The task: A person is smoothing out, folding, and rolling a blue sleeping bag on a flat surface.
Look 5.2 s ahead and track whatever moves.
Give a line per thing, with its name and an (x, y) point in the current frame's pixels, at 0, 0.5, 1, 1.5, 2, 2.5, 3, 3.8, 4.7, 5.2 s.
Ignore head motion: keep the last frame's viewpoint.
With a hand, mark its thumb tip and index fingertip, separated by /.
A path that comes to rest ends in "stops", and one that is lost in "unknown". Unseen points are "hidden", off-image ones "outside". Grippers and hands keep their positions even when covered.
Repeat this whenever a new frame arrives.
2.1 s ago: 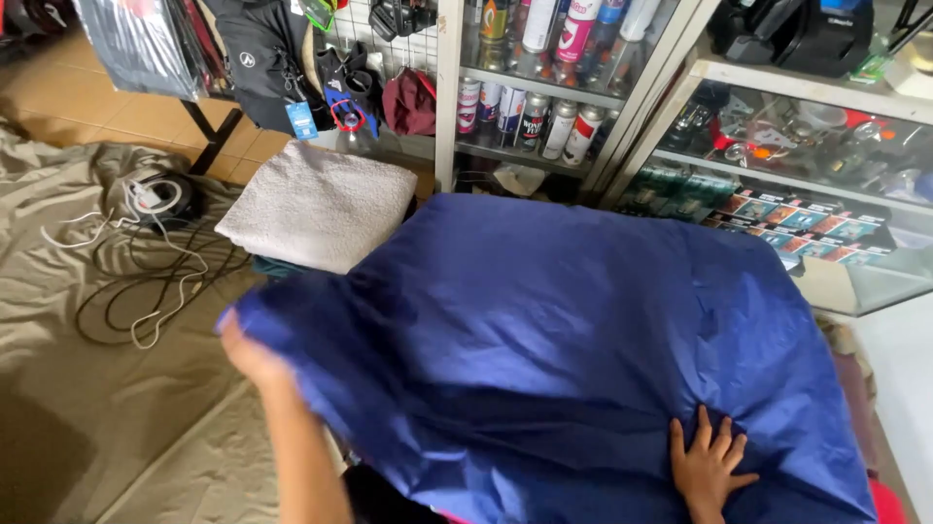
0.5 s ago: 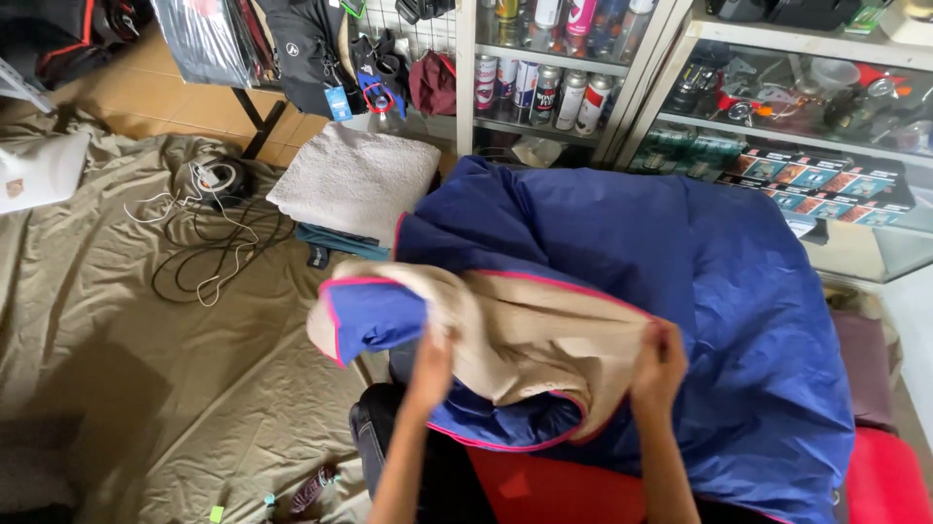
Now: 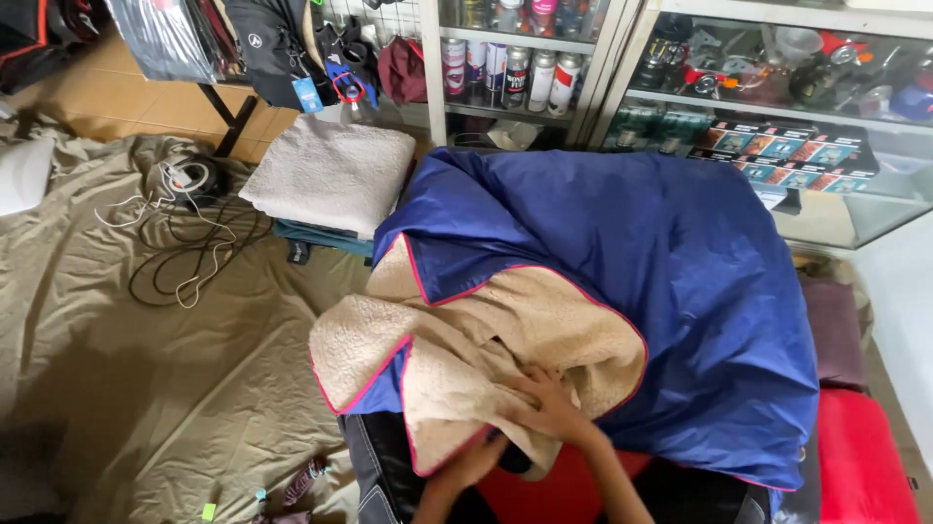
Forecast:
blue sleeping bag with pink zipper: (583, 298) (593, 307) (613, 300) (608, 309) (632, 335) (627, 344) (619, 325) (619, 317) (634, 336) (639, 345)
left hand: (512, 429)/(506, 401) (351, 397)/(348, 383) (445, 392)/(440, 366) (410, 362)/(402, 345) (556, 341)/(538, 302) (587, 447)/(577, 370) (463, 357)/(454, 332) (556, 360)/(529, 320) (588, 407)/(586, 384) (578, 397)/(587, 377)
right hand: (503, 413)/(497, 386) (728, 352)/(713, 364) (598, 368)/(604, 344) (568, 405)/(556, 389) (610, 409)/(634, 340) (625, 381)/(617, 382) (610, 420)/(600, 400) (651, 408)/(663, 393) (623, 370)/(608, 364) (600, 373)/(588, 366)

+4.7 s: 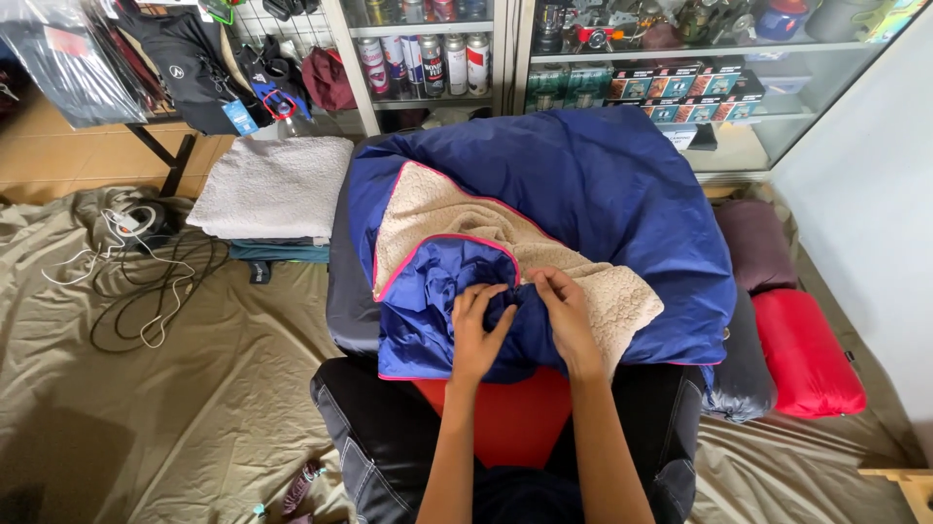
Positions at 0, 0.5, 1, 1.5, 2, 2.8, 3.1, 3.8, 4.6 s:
left hand: (513, 308)/(507, 288) (498, 296)/(500, 274) (500, 295)/(495, 279) (504, 297)/(500, 294) (504, 295)/(506, 294) (492, 286)/(490, 285) (504, 294)/(501, 290) (438, 291)/(438, 293) (416, 295)/(418, 288)
right hand: (536, 269)/(525, 269) (515, 273)/(509, 276) (501, 289)/(504, 278) (511, 278)/(513, 277) (531, 269)/(530, 276) (530, 267)/(535, 274) (512, 274)/(515, 286) (574, 265)/(576, 276) (579, 264)/(583, 274)

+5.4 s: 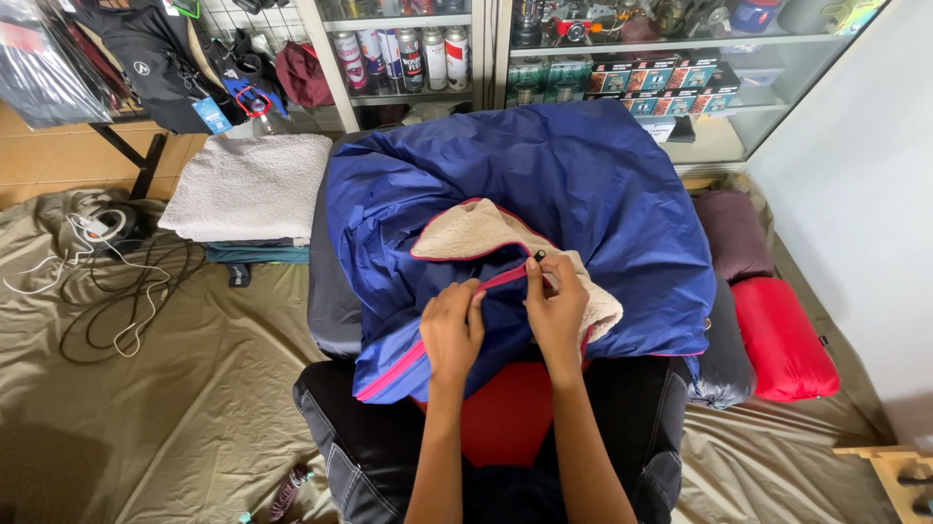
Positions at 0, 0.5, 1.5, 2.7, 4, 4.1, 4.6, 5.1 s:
left hand: (482, 290)/(481, 286) (428, 286)/(431, 279) (474, 292)/(475, 288) (468, 290)/(477, 283) (489, 286)/(491, 280) (483, 280)/(484, 279) (412, 280)/(417, 278) (388, 287)/(390, 280)
right hand: (532, 257)/(535, 270) (566, 258)/(567, 267) (511, 281)/(520, 286) (515, 283)/(490, 281) (513, 284)/(503, 283) (508, 283)/(504, 286) (517, 291)/(504, 281) (507, 285)/(512, 275)

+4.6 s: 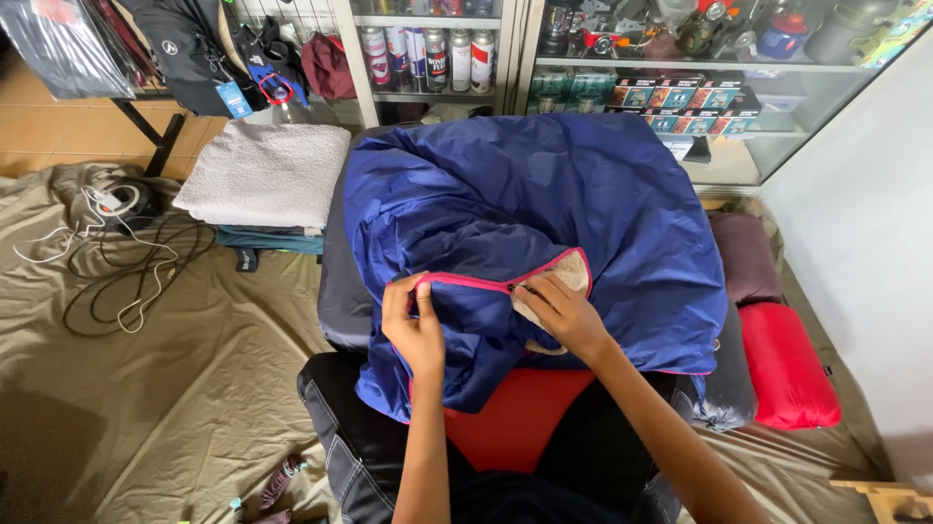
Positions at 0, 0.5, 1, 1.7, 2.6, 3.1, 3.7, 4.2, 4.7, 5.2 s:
left hand: (424, 281)/(428, 279) (398, 286)/(401, 279) (471, 172)/(479, 168) (339, 257)/(342, 248) (447, 294)/(441, 287) (435, 289)/(438, 283) (423, 296)/(429, 291) (451, 292)/(450, 289) (462, 292)/(461, 295) (432, 291)/(432, 298)
right hand: (527, 300)/(515, 289) (516, 292)/(522, 283) (533, 274)/(549, 253) (508, 311)/(522, 288) (561, 270)/(553, 268) (569, 262)/(565, 256) (541, 288)/(557, 292) (462, 289)/(461, 280) (485, 284)/(478, 278) (531, 280)/(531, 280)

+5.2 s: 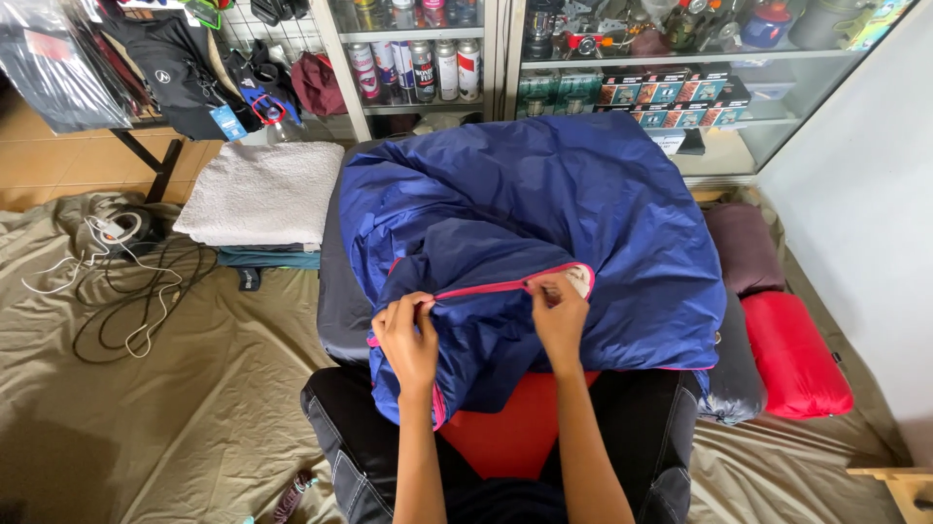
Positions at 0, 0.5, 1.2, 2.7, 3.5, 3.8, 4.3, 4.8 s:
left hand: (430, 298)/(431, 305) (422, 300)/(422, 305) (458, 363)/(427, 339) (527, 297)/(521, 291) (548, 299)/(533, 287) (531, 288)/(528, 290) (512, 297)/(512, 301) (484, 300)/(487, 300)
right hand: (530, 282)/(529, 282) (527, 316)/(526, 270) (597, 269)/(593, 269) (618, 262)/(614, 277) (574, 259)/(570, 289) (566, 262)/(562, 290) (594, 264)/(591, 288) (637, 264)/(625, 277)

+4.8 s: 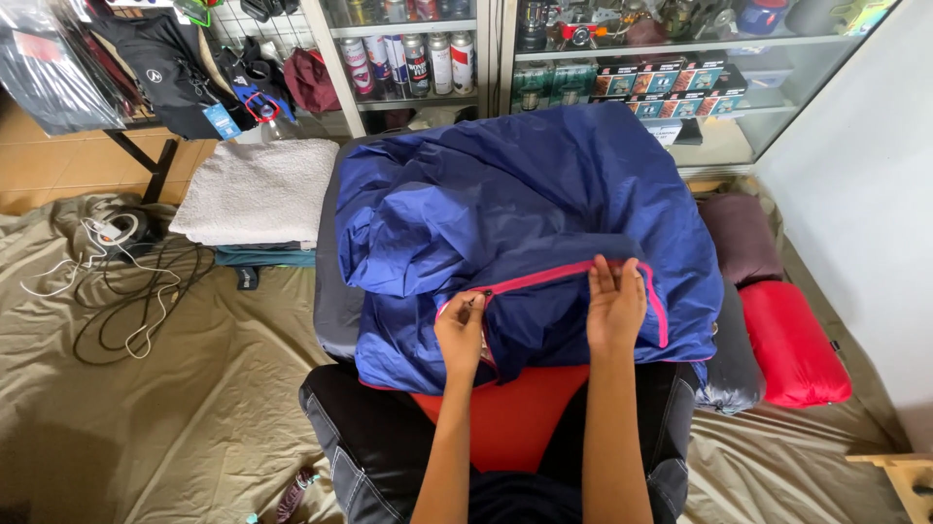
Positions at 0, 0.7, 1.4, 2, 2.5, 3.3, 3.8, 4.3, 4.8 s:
left hand: (481, 296)/(484, 295) (484, 297)/(490, 304) (479, 319)/(483, 326) (418, 301)/(419, 305) (441, 294)/(443, 299) (394, 310)/(392, 314) (406, 300)/(408, 302) (420, 302)/(420, 308) (390, 315)/(390, 319)
right hand: (634, 258)/(622, 271) (523, 278)/(506, 266) (602, 268)/(602, 249) (628, 272)/(628, 249) (478, 298)/(462, 289) (556, 275)/(548, 276) (517, 315)/(503, 268) (458, 319)/(446, 306) (487, 293)/(475, 292)

